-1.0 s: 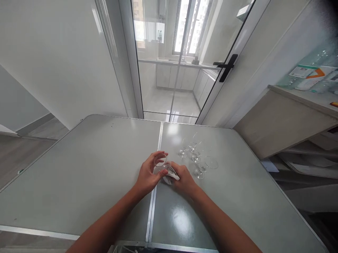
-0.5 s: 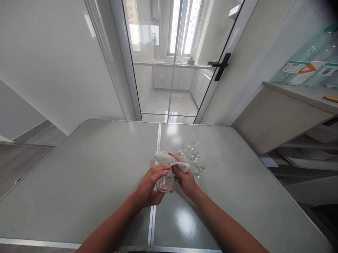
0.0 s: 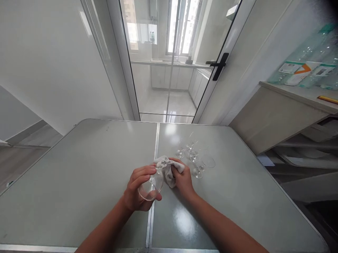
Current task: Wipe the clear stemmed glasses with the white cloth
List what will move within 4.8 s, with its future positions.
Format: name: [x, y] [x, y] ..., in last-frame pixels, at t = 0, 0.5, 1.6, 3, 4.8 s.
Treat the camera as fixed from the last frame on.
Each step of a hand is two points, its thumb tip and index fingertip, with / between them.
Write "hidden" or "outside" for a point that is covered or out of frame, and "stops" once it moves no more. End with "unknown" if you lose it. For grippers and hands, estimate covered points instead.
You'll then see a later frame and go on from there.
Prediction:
clear stemmed glass: [152, 185] [165, 181] [162, 162] [186, 163] [186, 163]
white cloth: [169, 169] [171, 165] [194, 224] [192, 221] [188, 213]
left hand: [161, 194]/[150, 178] [169, 188]/[167, 173] [169, 170]/[165, 152] [178, 181]/[166, 186] [169, 170]/[164, 174]
right hand: [171, 164]/[168, 160] [169, 166]/[170, 162] [193, 237]/[191, 237] [184, 234]/[180, 228] [173, 226]/[175, 215]

